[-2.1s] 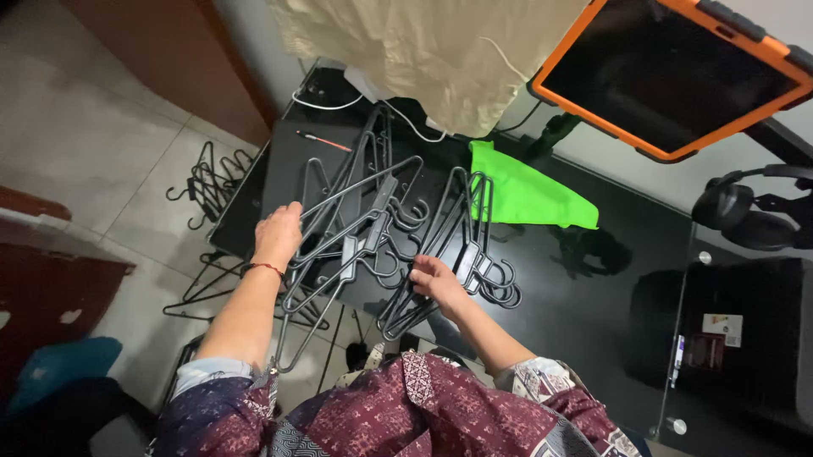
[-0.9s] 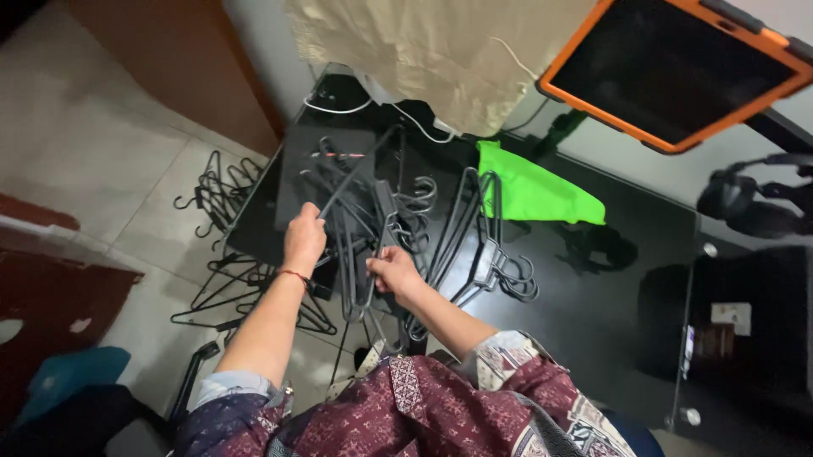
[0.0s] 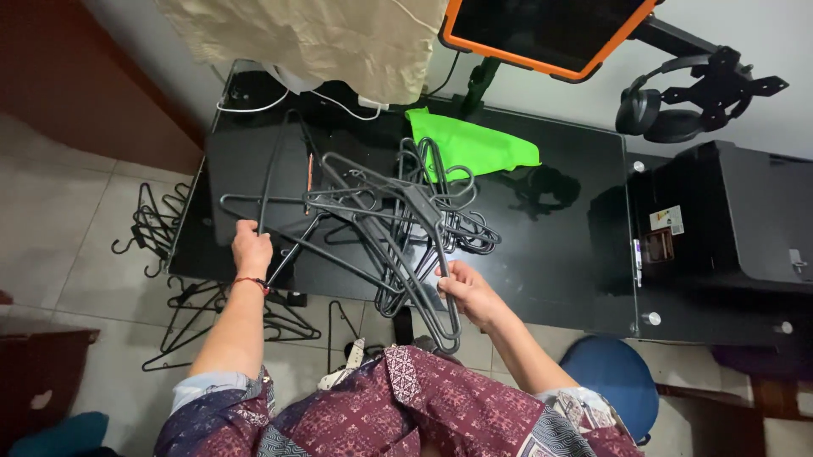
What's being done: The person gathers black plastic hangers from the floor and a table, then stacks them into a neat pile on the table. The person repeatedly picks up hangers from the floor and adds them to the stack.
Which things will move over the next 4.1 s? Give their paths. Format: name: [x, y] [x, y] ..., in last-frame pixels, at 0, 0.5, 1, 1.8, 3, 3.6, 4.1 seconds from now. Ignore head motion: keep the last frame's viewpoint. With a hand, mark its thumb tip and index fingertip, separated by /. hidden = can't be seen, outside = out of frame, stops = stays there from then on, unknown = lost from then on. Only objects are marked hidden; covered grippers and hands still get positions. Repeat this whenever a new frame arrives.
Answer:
black plastic hanger: [381, 254] [377, 244] [359, 217] [348, 207] [313, 242] [340, 240] [308, 236]
black plastic hanger: [400, 235] [395, 232] [431, 228] [429, 210] [422, 225] [424, 216] [438, 208]
left hand: [265, 233]/[255, 224] [322, 195]/[337, 203] [276, 179]/[302, 192] [240, 167]/[260, 172] [215, 141]/[242, 152] [306, 159]/[293, 173] [211, 163]/[240, 173]
right hand: [436, 280]/[435, 272] [429, 285]/[428, 276] [461, 282]/[460, 270] [481, 257]/[490, 250] [445, 261]/[450, 264] [456, 251]/[455, 254] [435, 242]/[430, 247]

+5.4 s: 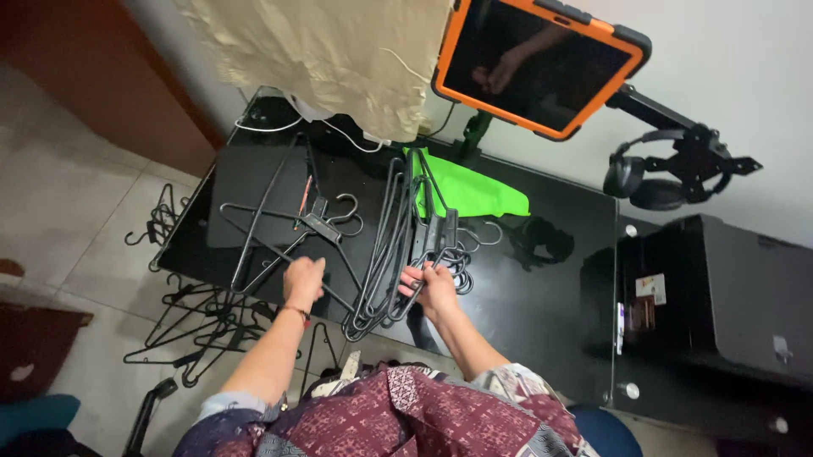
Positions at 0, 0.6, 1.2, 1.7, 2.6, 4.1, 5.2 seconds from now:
black plastic hanger: [282, 213] [282, 213] [282, 213] [282, 213] [290, 189] [433, 226] [349, 240]
black plastic hanger: [305, 248] [290, 243] [290, 230] [291, 258] [437, 242] [434, 235] hidden
black plastic hanger: [429, 231] [410, 228] [417, 226] [424, 227] [424, 227] hidden hidden
left hand: [326, 260]/[324, 274] [309, 261]/[297, 266] [305, 258]/[297, 262] [300, 261]/[294, 268] [240, 246]/[223, 239] [404, 314]/[398, 300] [290, 363]/[290, 361]
right hand: [427, 266]/[423, 262] [400, 274]/[423, 255] [399, 279]/[419, 254] [331, 292]/[332, 283] [438, 301]/[438, 293] [439, 280]/[440, 268] [325, 270]/[329, 268]

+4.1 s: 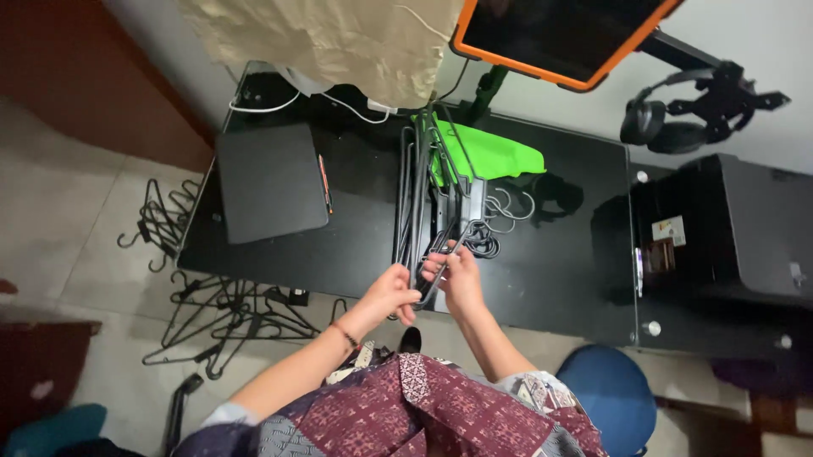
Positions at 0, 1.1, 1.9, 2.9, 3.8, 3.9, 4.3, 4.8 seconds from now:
black plastic hanger: [451, 203] [358, 226] hidden hidden hidden hidden hidden hidden
black plastic hanger: hidden hidden hidden hidden [184, 346] [184, 346] [193, 333] [199, 338]
left hand: [421, 294]/[412, 281] [307, 355]/[307, 353] [217, 410]/[220, 408] [189, 418]/[193, 416] [208, 373]/[208, 373] [208, 366]/[202, 366] [187, 348]/[177, 345] [200, 343]/[203, 349]
right hand: [451, 255]/[450, 243] [336, 259]/[340, 257] [211, 295]/[214, 292] [176, 352]/[176, 348] [249, 337]/[252, 325] [256, 325]/[255, 314] [263, 296]/[260, 279] [254, 320]/[252, 314]

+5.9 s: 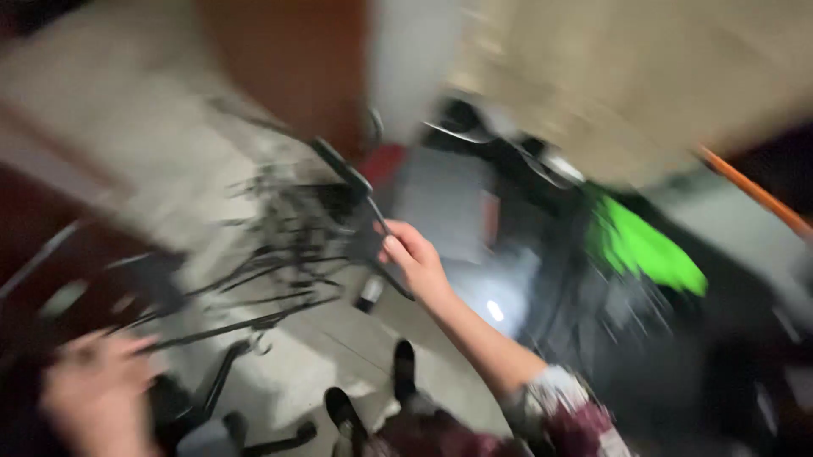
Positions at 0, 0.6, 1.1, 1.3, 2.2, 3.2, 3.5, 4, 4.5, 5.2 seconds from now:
black plastic hanger: [337, 184] [641, 303] [641, 294] [670, 297] [670, 297] hidden hidden hidden hidden hidden
black plastic hanger: [229, 311] [459, 276] [591, 309] [594, 310] outside [664, 314] [699, 317] [699, 317] hidden hidden
black plastic hanger: hidden [352, 249] [487, 235] [506, 234] [682, 238] [656, 284] [665, 286] outside [726, 304] [642, 261]
left hand: [129, 345]/[148, 346] [335, 260]/[330, 270] [471, 253]/[468, 256] [490, 246]/[487, 250] [603, 261]/[618, 269] [597, 270]/[604, 288] [622, 272]/[622, 288] [806, 334]/[785, 349] [690, 276]/[685, 273] [517, 317]/[514, 319]
right hand: [387, 240]/[377, 229] [620, 353]/[625, 340] [621, 322]/[623, 316] [650, 338]/[656, 330] outside [672, 282]/[675, 280] [698, 322]/[678, 318] outside [701, 356]/[703, 332] [646, 304]/[665, 297]

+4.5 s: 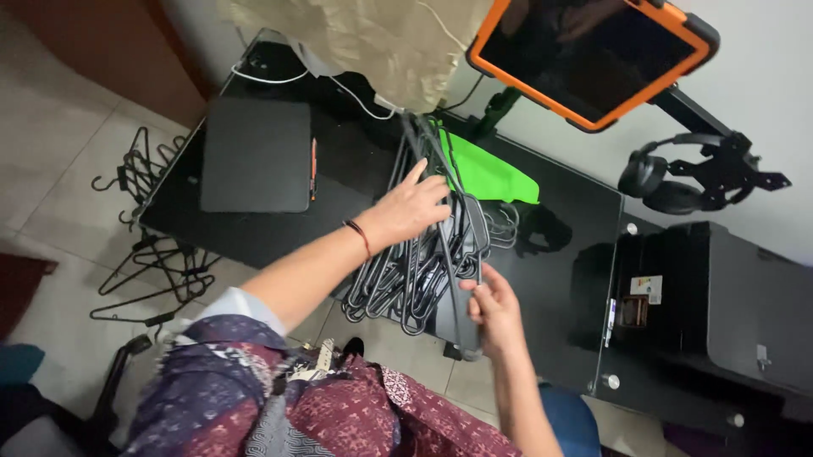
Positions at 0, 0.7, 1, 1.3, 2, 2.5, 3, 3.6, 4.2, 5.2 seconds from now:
black plastic hanger: [455, 235] [429, 209] [369, 225] [155, 273] stops
black plastic hanger: hidden hidden hidden hidden hidden [156, 227] [182, 216] [176, 250] outside outside
black plastic hanger: hidden hidden hidden hidden hidden [150, 227] [178, 217] [173, 250] outside outside
black plastic hanger: hidden hidden hidden hidden hidden [147, 225] [174, 217] [174, 246] outside outside
left hand: [445, 214]/[440, 212] [300, 284]/[300, 286] [193, 326]/[187, 335] [99, 347]/[101, 363] [52, 370]/[66, 374] [128, 341]/[137, 348] [134, 331]/[149, 333] [151, 313]/[162, 318] [18, 246]/[22, 253] outside
right hand: [477, 287]/[482, 265] [463, 248]/[478, 238] [415, 246]/[427, 228] [231, 246]/[230, 221] [100, 309]/[126, 285] [169, 242]/[171, 236] [176, 224]/[203, 209] [170, 269]/[183, 266] [20, 273]/[23, 256] [43, 238]/[31, 202]

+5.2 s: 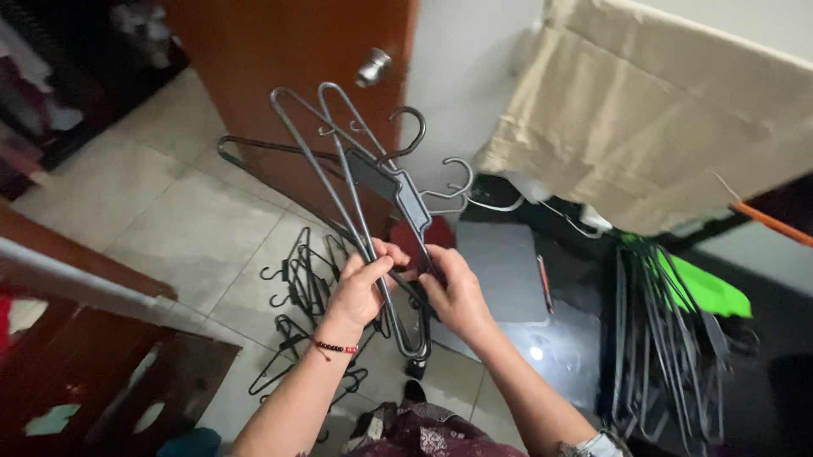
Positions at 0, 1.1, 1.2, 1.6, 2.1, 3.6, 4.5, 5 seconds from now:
black plastic hanger: [349, 203] [760, 371] [739, 367] [728, 346] [795, 373] hidden hidden hidden
black plastic hanger: [356, 216] [548, 274] [582, 278] [680, 305] [698, 299] [719, 357] stops
black plastic hanger: [385, 213] [557, 280] [591, 291] [692, 310] [717, 325] [652, 265] [744, 321] [724, 350]
left hand: [394, 259]/[385, 251] [571, 308]/[586, 326] [605, 318]/[626, 337] [683, 331]/[708, 360] [719, 364]/[730, 385] [646, 276]/[669, 309] [724, 352]/[748, 380] [603, 343]/[606, 347]
right hand: [422, 279]/[423, 247] outside/[775, 437] [745, 441]/[760, 427] [720, 414]/[745, 412] [701, 381]/[700, 373] [770, 400]/[770, 388] [747, 428]/[756, 402] [742, 410]/[750, 392]

